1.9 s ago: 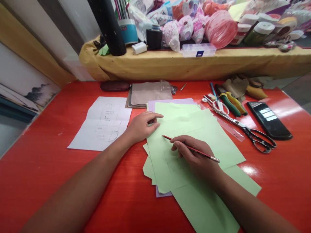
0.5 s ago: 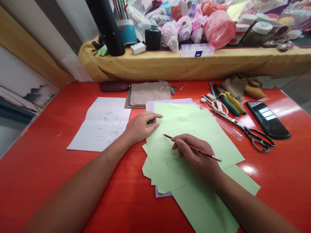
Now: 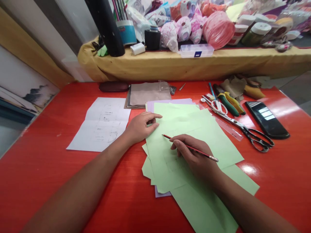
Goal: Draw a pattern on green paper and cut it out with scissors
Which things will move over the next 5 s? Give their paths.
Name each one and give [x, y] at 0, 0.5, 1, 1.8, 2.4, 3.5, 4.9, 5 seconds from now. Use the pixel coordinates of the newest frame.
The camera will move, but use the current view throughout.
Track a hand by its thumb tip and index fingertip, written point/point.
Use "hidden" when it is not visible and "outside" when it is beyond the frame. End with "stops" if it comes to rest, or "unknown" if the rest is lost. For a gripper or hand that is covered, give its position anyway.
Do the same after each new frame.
red and black pencil: [190, 148] [190, 148] [190, 148] [191, 148] [193, 147] [222, 137] [216, 163] [218, 159]
green paper sheet with pencil sketch: [191, 146] [191, 146] [191, 146] [191, 146] [191, 146] [182, 131] [194, 135] [194, 135]
left hand: [157, 123]/[162, 118] [158, 123]/[162, 119] [157, 124]/[162, 118] [157, 124]/[162, 118] [157, 123]/[162, 118] [153, 121]/[153, 118] [163, 134]/[165, 127] [164, 134]/[165, 128]
right hand: [175, 140]/[171, 144] [175, 140]/[170, 144] [174, 141]/[170, 146] [175, 140]/[172, 145] [177, 139]/[173, 144] [210, 123]/[195, 132] [199, 153]/[192, 160] [201, 148]/[194, 156]

